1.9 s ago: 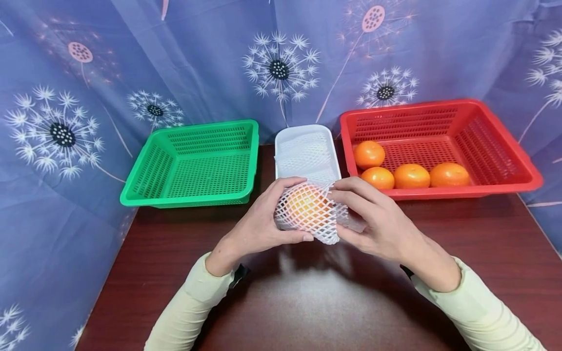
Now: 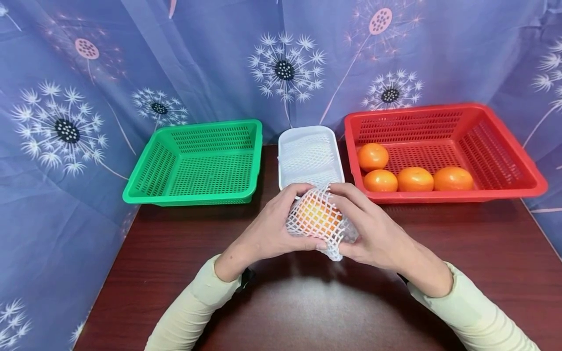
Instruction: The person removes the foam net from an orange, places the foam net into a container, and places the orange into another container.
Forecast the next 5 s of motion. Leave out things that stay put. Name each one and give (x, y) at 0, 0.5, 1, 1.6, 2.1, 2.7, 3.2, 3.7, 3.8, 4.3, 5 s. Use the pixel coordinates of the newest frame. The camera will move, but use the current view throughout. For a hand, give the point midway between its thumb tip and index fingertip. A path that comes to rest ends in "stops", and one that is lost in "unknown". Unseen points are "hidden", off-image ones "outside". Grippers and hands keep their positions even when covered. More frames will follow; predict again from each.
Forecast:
orange: (320, 215) (322, 214) (324, 212) (325, 212) (327, 211) (329, 208) (333, 206) (334, 206) stops
white foam net: (320, 218) (319, 218) (318, 216) (318, 215) (317, 213) (318, 209) (319, 205) (321, 205) (321, 205) (320, 203) (318, 201)
left hand: (323, 217) (321, 216) (319, 214) (318, 213) (317, 212) (313, 210) (307, 204) (303, 200) (302, 200) (300, 198) (298, 195)
right hand: (327, 222) (329, 223) (334, 219) (334, 219) (337, 217) (338, 215) (342, 212) (344, 211) (344, 211) (344, 209) (346, 206)

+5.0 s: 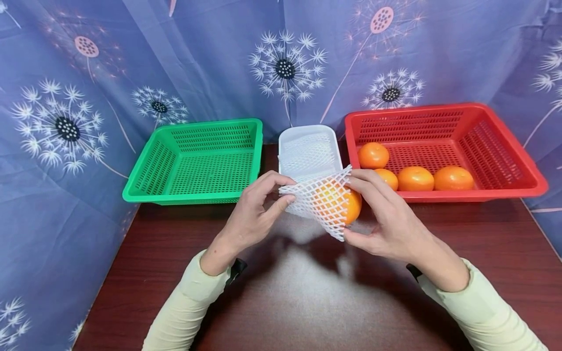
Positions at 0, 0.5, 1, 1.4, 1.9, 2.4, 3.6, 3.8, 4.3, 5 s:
orange: (338, 204) (339, 203) (340, 204) (340, 203) (341, 203) (342, 201) (346, 198) (347, 197) (350, 196) (358, 192)
white foam net: (319, 200) (318, 200) (317, 199) (316, 198) (314, 197) (312, 195) (304, 191) (303, 190) (301, 188) (293, 177)
left hand: (298, 194) (297, 193) (296, 192) (295, 191) (294, 189) (292, 188) (285, 183) (284, 183) (282, 181) (276, 173)
right hand: (346, 205) (345, 205) (346, 204) (346, 204) (344, 204) (345, 202) (348, 198) (349, 197) (351, 197) (358, 193)

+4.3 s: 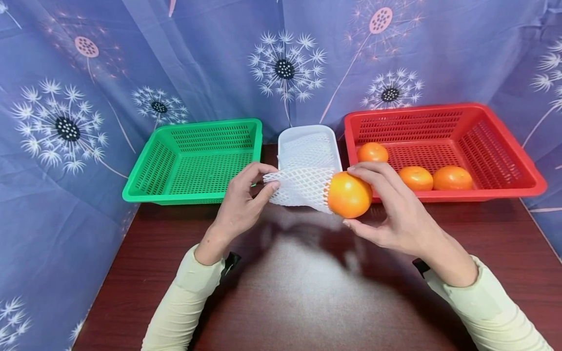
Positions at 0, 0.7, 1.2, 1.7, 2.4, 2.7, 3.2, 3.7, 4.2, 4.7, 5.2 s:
orange: (349, 195) (357, 192) (366, 186) (381, 179) (389, 163) (393, 159) (394, 151) (397, 143) (398, 135) (398, 130) (398, 127)
white foam net: (300, 187) (292, 177) (284, 168) (282, 159) (286, 149) (288, 146) (288, 137) (287, 126) (291, 117) (295, 112) (298, 109)
left hand: (281, 180) (275, 173) (269, 165) (267, 156) (267, 146) (268, 141) (270, 130) (269, 120) (273, 111) (277, 106) (282, 103)
right hand: (350, 196) (357, 192) (367, 187) (375, 179) (384, 167) (385, 165) (388, 158) (391, 151) (391, 141) (393, 135) (394, 130)

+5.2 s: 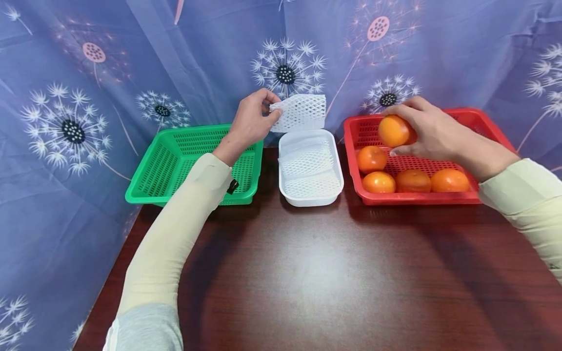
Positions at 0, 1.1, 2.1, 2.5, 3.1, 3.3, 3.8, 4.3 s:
orange: (396, 131) (401, 134) (404, 148) (403, 151) (401, 155) stops
white foam net: (299, 113) (305, 119) (312, 129) (311, 136) stops
left hand: (283, 107) (290, 113) (297, 126) (295, 134) (296, 137) (298, 138) (298, 140) (296, 143)
right hand: (392, 134) (398, 138) (404, 152) (403, 154) (398, 159) (397, 158) (399, 166) (398, 161)

